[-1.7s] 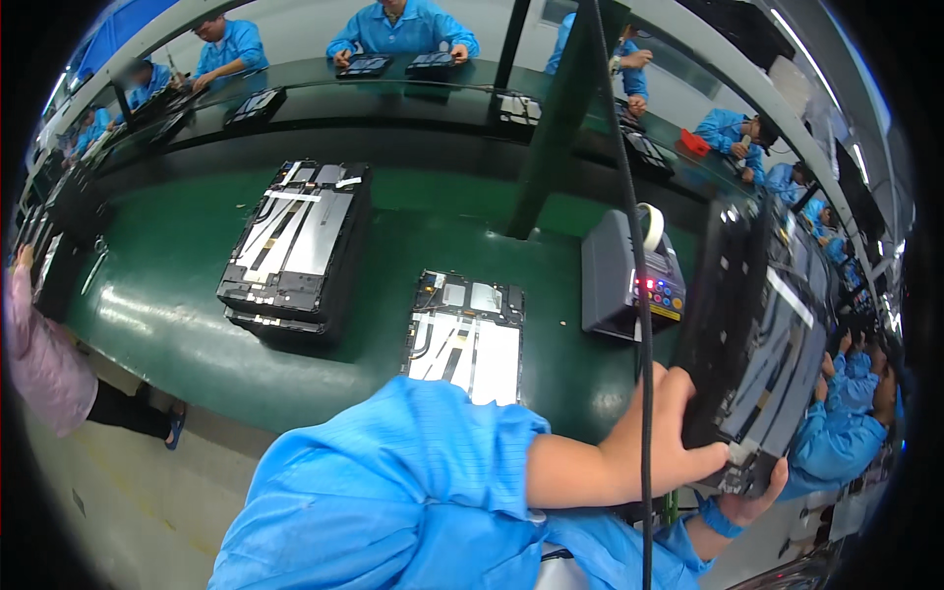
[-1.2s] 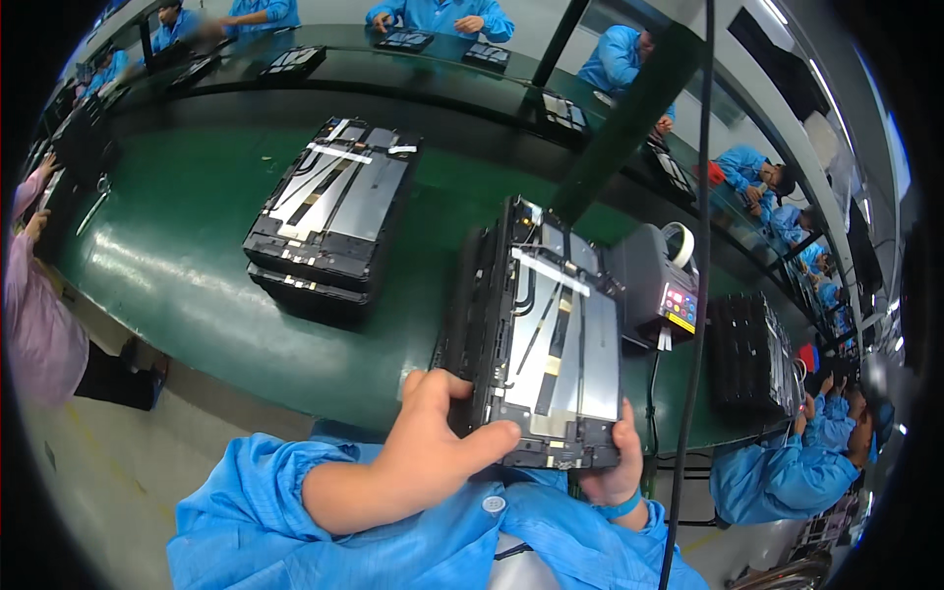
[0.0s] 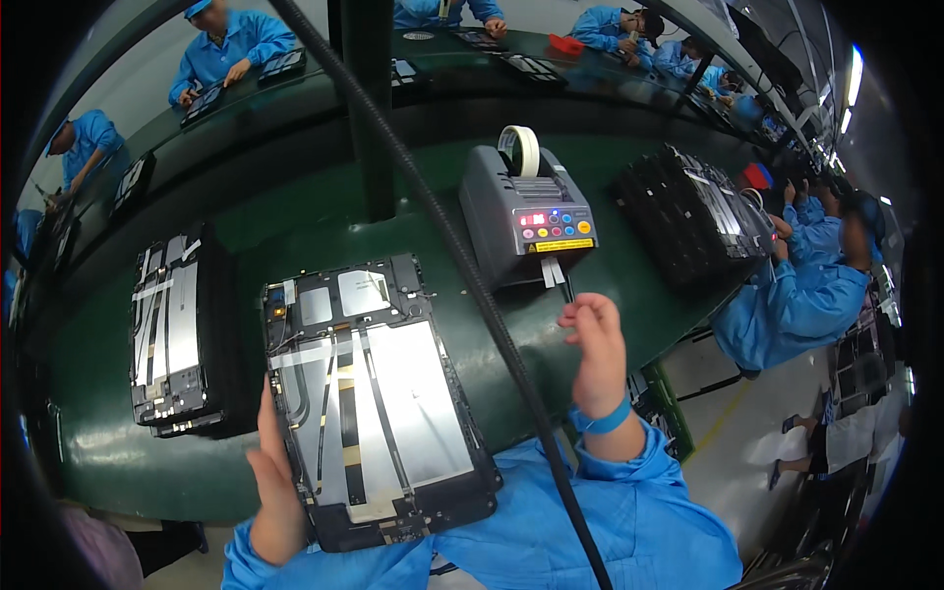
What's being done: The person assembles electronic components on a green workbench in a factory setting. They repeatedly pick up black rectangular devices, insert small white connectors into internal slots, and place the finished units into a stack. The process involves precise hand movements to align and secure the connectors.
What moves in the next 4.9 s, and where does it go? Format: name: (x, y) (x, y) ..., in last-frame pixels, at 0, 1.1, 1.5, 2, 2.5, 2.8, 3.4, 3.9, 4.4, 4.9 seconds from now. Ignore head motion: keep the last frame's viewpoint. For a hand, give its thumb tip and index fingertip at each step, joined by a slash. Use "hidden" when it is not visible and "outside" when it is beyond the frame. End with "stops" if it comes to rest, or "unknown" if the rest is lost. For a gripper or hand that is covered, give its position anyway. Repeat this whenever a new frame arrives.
white tape strip: (547, 273) (314, 385) (270, 315) (288, 278) (311, 316) (312, 316) (295, 303) stops
white tape strip: (558, 271) (313, 371) (249, 291) (275, 252) (281, 267) (292, 272) (275, 245) (327, 312) (412, 403) (447, 282)
left hand: (245, 441)/(283, 368) (303, 408)/(288, 397) (289, 370)/(280, 349) (294, 372)/(293, 336) (297, 375)/(299, 338) (297, 374)/(299, 341) (292, 370)/(297, 335) (300, 377)/(277, 332) (411, 431)/(398, 407) (308, 340)/(293, 297)
right hand: (572, 308)/(558, 298) (326, 391)/(334, 373) (294, 321)/(279, 302) (317, 305)/(310, 283) (313, 307)/(308, 286) (309, 304)/(319, 302) (304, 285)/(303, 271) (346, 375)/(296, 332) (428, 397)/(419, 363) (454, 288)/(453, 294)

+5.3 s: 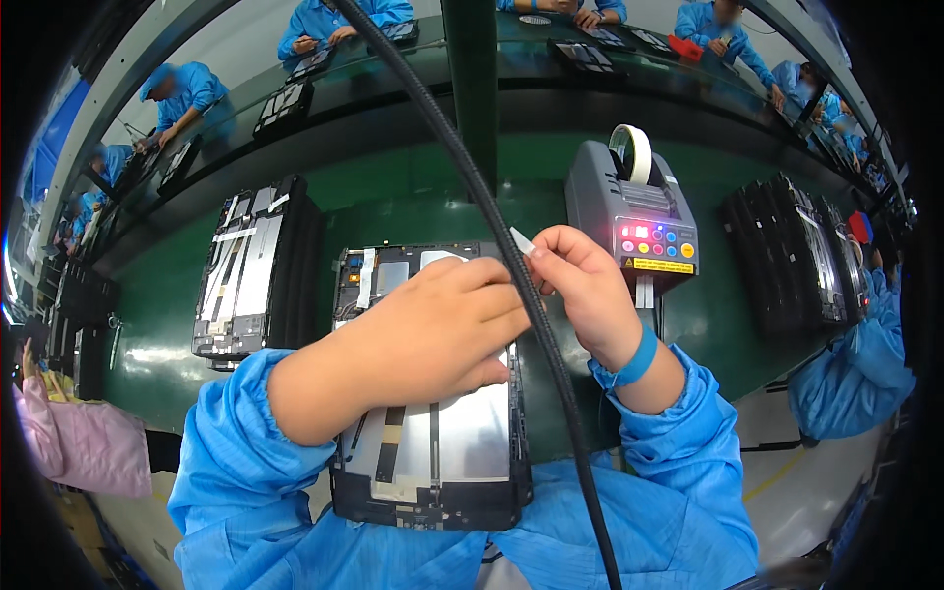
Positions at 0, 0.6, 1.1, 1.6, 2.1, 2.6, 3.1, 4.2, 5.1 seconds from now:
black tablet assembly with silver panel: (428, 386) (428, 386) (428, 386) (428, 386) (428, 386) (428, 386) (409, 387) (236, 268) (236, 268)
white tape strip: (521, 240) (489, 213) (486, 306) (468, 282) (399, 252) (329, 222) (266, 195) stops
white tape strip: hidden hidden hidden hidden hidden hidden hidden (645, 291) (452, 407)
white tape strip: hidden hidden hidden hidden hidden hidden hidden (655, 293) (407, 374)
left hand: (489, 381)/(533, 311) (453, 353)/(478, 304) (438, 301)/(440, 277) (448, 326)/(460, 292) (353, 424)/(340, 384) (355, 420)/(335, 361) (323, 484)/(334, 368) (306, 410)/(305, 349) (390, 445)/(379, 435)
right hand: (534, 253)/(528, 253) (496, 281)/(497, 237) (490, 292)/(506, 295) (485, 295)/(505, 267) (409, 347)/(383, 284) (412, 377)/(387, 296) (494, 476)/(524, 336) (686, 285)/(686, 281) (408, 425)/(415, 401)

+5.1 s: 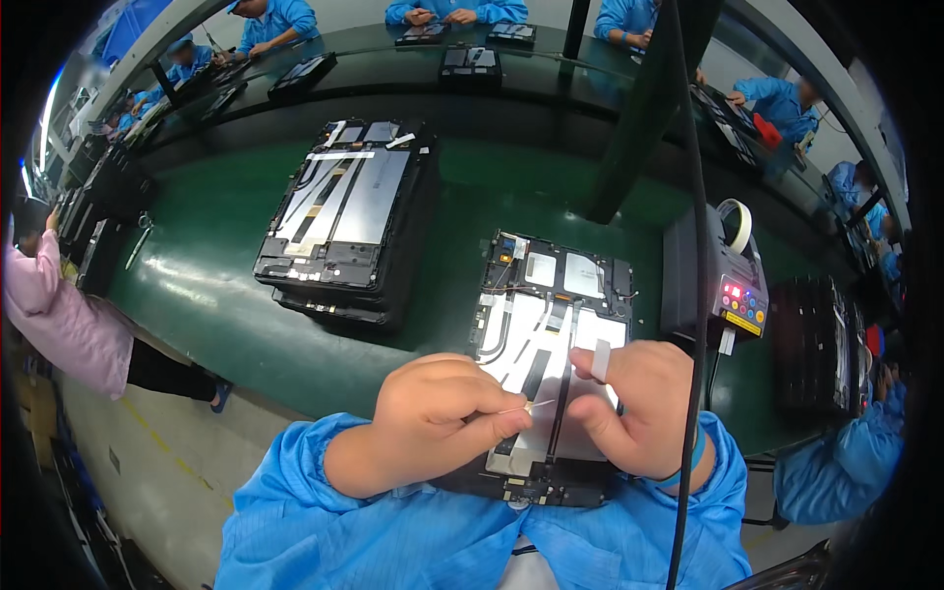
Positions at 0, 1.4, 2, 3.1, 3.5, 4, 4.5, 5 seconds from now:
white tape strip: (540, 404) (506, 289) (515, 281) (331, 118) stops
white tape strip: (600, 360) (500, 258) (525, 239) (566, 341) (582, 389) (663, 258) (621, 229) (592, 306)
left hand: (529, 428)/(521, 417) (481, 305)/(505, 279) (484, 306)/(503, 281) (484, 311)/(493, 275) (579, 395)/(574, 377) (620, 323)/(630, 294) (579, 323)/(598, 295) (580, 306)/(590, 290)
right hand: (563, 410)/(576, 388) (516, 275)/(518, 264) (523, 265)/(531, 267) (541, 321)/(523, 292) (594, 391)/(603, 359) (674, 287)/(668, 283) (607, 290)/(618, 250) (615, 295)/(617, 297)

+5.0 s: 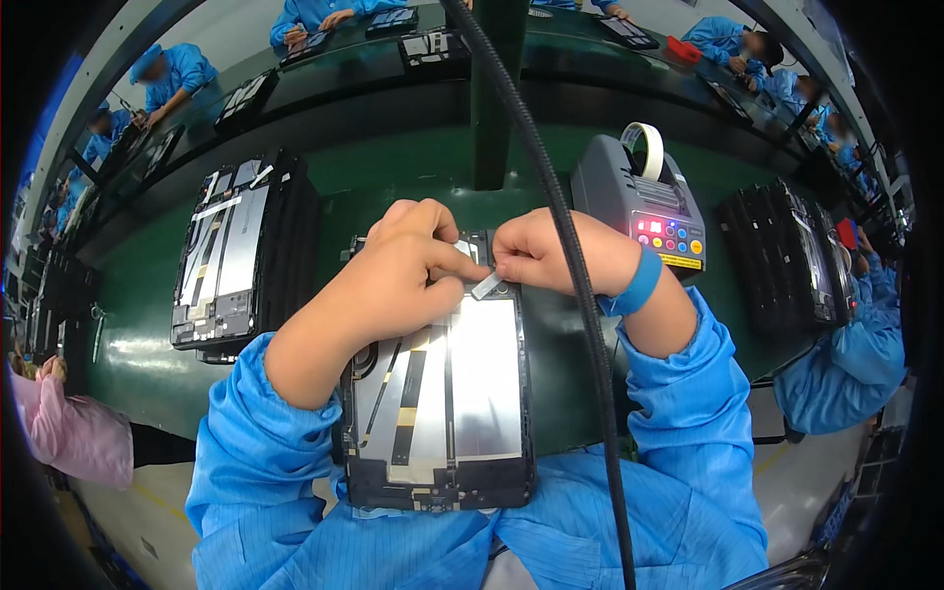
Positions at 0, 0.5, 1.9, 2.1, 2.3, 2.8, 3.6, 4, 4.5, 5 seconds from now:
white tape strip: (487, 285) (496, 273) (242, 170) stops
white tape strip: hidden hidden (641, 279) (647, 278) (646, 277) (420, 404) (359, 258) (347, 271) (358, 275) (367, 248)
white tape strip: hidden hidden (649, 278) (655, 277) (655, 277) (437, 368) (370, 240) (354, 255) (366, 255) (373, 223)
left hand: (461, 292)/(472, 271) (469, 280)/(469, 256) (200, 463)/(211, 419) (371, 485)/(382, 470) (382, 479)/(395, 468) (402, 406)/(392, 401) (372, 330)/(369, 302) (373, 334)/(374, 307) stops
right hand: (502, 269)/(509, 268) (503, 265)/(533, 251) (660, 280)/(665, 279) (651, 270)/(635, 293) (644, 281)/(629, 298) (430, 407)/(455, 396) (391, 282)/(376, 257) (381, 279)/(359, 266) (393, 286)/(370, 270) (391, 274)/(378, 248)

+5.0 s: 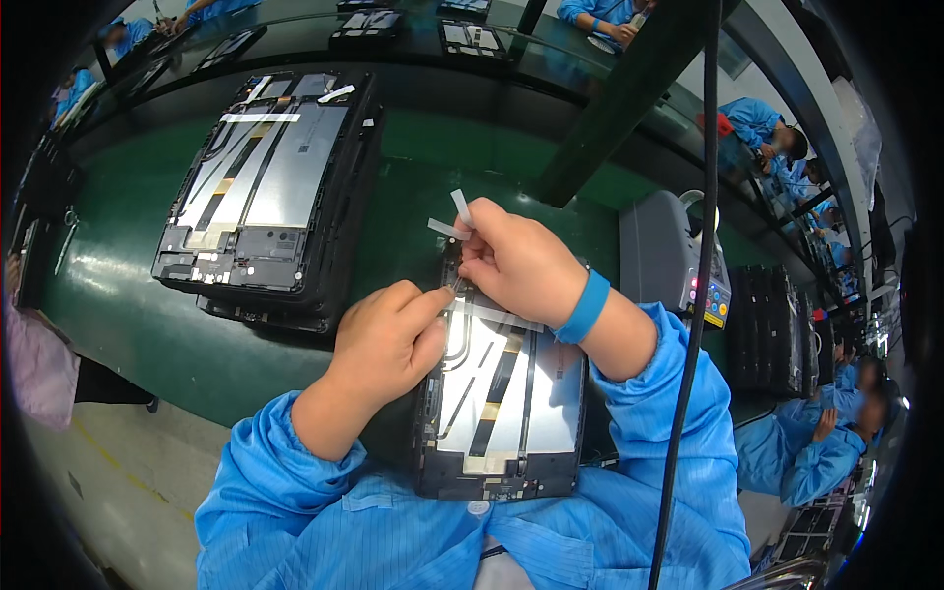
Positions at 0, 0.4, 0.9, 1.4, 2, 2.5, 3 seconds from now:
white tape strip: (445, 229) (463, 230) (456, 232) (460, 235) (478, 250) (479, 277) (482, 270)
white tape strip: (462, 205) (480, 208) (471, 210) (475, 212) (464, 215) (491, 237) (491, 233)
left hand: (432, 324)/(445, 297) (424, 325)/(447, 298) (431, 328)/(437, 298) (453, 334)/(451, 284) stops
right hand: (467, 263)/(465, 233) (479, 269)/(477, 241) (478, 263)/(477, 238) (480, 270)/(480, 241) (476, 273)/(483, 246) (482, 261)/(490, 267) (484, 254)/(500, 262)

